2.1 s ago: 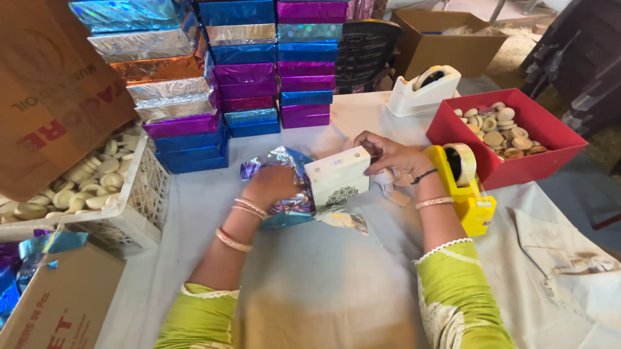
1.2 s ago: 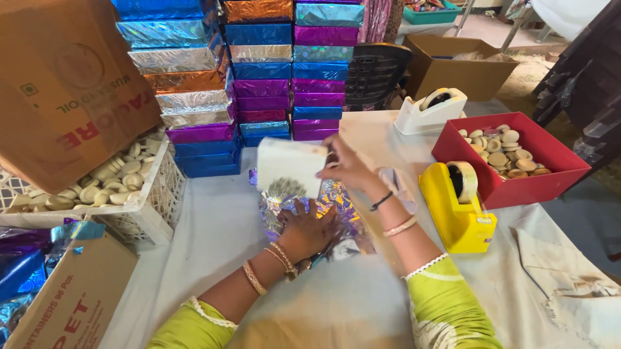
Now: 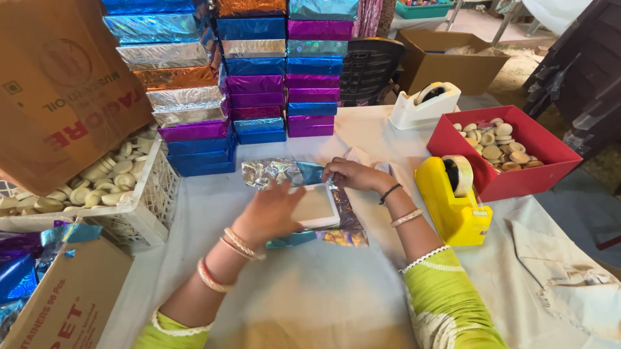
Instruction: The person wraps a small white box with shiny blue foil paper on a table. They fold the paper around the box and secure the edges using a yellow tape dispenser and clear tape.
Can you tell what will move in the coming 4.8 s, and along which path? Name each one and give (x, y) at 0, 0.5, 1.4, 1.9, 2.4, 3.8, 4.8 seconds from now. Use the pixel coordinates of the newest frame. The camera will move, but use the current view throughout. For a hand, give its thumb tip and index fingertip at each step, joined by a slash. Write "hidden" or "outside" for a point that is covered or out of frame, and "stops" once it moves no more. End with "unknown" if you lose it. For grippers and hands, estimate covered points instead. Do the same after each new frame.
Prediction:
small white box: (310, 207) (313, 208) (312, 192) stops
left hand: (300, 226)/(302, 190) (296, 236)/(300, 193) (306, 242)/(311, 230) (297, 203)/(293, 200) (304, 220)/(308, 198) (309, 217)/(318, 197) (305, 209)/(311, 202)
right hand: (335, 185)/(324, 180) (325, 189)/(317, 164) (332, 154)/(344, 145) (316, 210)/(320, 195) (331, 213)/(322, 206) (320, 204)/(317, 198) (321, 207)/(315, 205)

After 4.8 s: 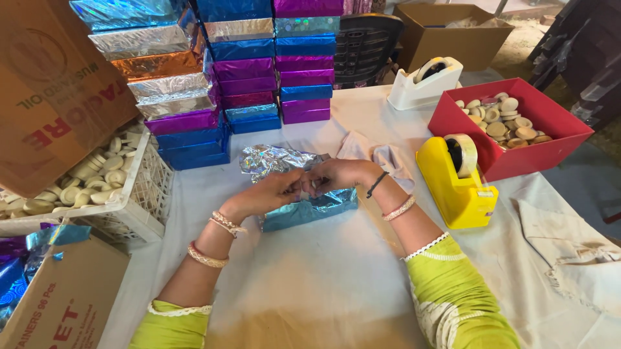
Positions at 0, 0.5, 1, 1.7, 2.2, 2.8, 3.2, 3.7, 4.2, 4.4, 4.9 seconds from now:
left hand: (302, 198)/(308, 191) (298, 217)/(311, 211) (299, 225)/(312, 213) (296, 201)/(306, 191) (299, 198)/(308, 190) (296, 204)/(307, 182) (290, 199)/(300, 193) (299, 200)/(301, 191) (301, 193)/(301, 185) (300, 190)/(301, 182) (301, 195)/(300, 185)
right hand: (319, 195)/(312, 193) (323, 205)/(314, 191) (322, 204)/(315, 190) (322, 205)/(310, 189) (322, 205)/(314, 189) (319, 198)/(310, 189) (319, 199)/(313, 188) (313, 194)/(311, 188) (309, 188)/(307, 181) stops

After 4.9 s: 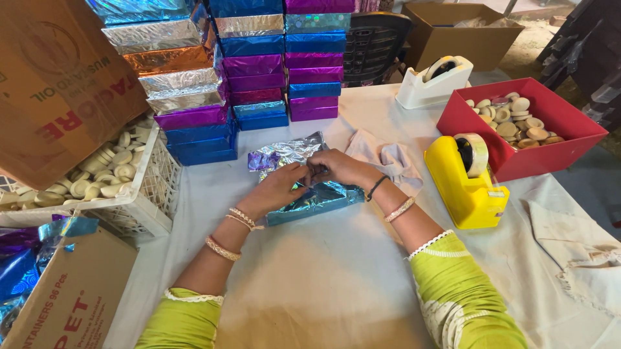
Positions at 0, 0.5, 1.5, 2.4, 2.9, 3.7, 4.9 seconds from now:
left hand: (306, 193)/(305, 183) (307, 194)/(306, 182) (295, 190)/(292, 183) (299, 198)/(297, 182) (297, 200)/(292, 185) (299, 198)/(294, 190) (299, 199)/(292, 192)
right hand: (314, 182)/(313, 175) (310, 183)/(316, 175) (306, 186)/(293, 179) (304, 193)/(301, 191) (307, 192)/(302, 192) stops

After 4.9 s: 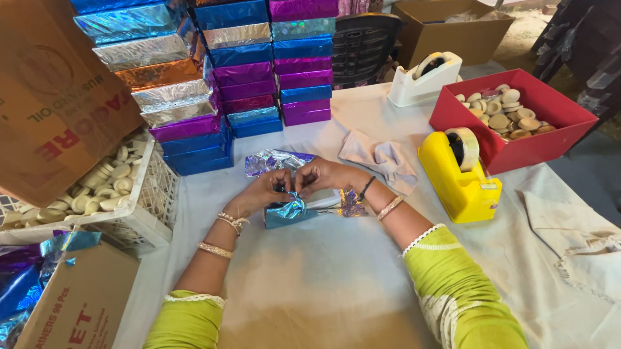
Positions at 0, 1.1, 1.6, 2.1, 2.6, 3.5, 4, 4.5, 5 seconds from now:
shiny blue foil sheet: (298, 197) (299, 198) (321, 203) (309, 204) (301, 202) stops
left hand: (294, 201)/(287, 194) (294, 200)/(286, 191) (319, 203)/(314, 193) (309, 207)/(303, 197) (304, 205)/(296, 196) (300, 203)/(292, 194) (298, 199)/(292, 189) (300, 206)/(302, 185) (302, 207)/(306, 179)
right hand: (302, 199)/(299, 194) (302, 196)/(303, 193) (327, 197)/(326, 193) (316, 206)/(314, 197) (312, 199)/(311, 197) (305, 197)/(308, 194) (309, 197)/(307, 187) (309, 202)/(306, 195) (312, 203)/(311, 191)

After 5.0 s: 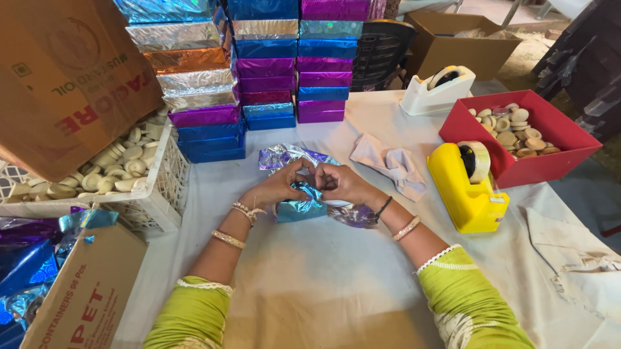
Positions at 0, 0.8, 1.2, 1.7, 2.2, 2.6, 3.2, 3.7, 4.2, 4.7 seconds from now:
left hand: (310, 201)/(316, 175) (312, 202)/(316, 178) (310, 202)/(313, 179) (302, 206)/(305, 195) (298, 203)/(297, 196) (301, 202)/(296, 190) stops
right hand: (320, 199)/(320, 187) (315, 201)/(318, 186) (315, 199)/(318, 185) (319, 189)/(316, 186) (314, 201)/(314, 198) (311, 202)/(306, 194) (306, 199)/(306, 192) (308, 201)/(304, 198) (306, 198)/(306, 193) (313, 192)/(317, 190)

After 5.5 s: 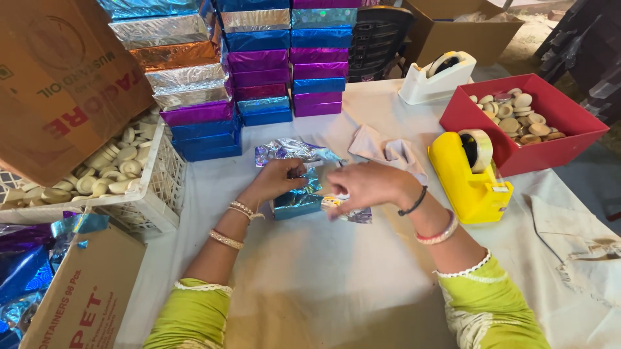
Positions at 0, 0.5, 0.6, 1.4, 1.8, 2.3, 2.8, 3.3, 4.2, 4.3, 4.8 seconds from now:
left hand: (307, 184)/(302, 179) (309, 182)/(305, 172) (309, 181)/(306, 171) (313, 182)/(310, 173) (311, 184)/(315, 170) (311, 184)/(316, 177) (313, 184)/(315, 177) (315, 191)/(318, 186) (314, 178)/(312, 167) (313, 178)/(311, 170) (313, 177)/(310, 173)
right hand: (329, 214)/(342, 192) (340, 172)/(341, 166) (338, 167)/(337, 161) (337, 173)/(333, 170) (330, 184)/(328, 166) (323, 182)/(326, 172) (324, 174)/(327, 167) stops

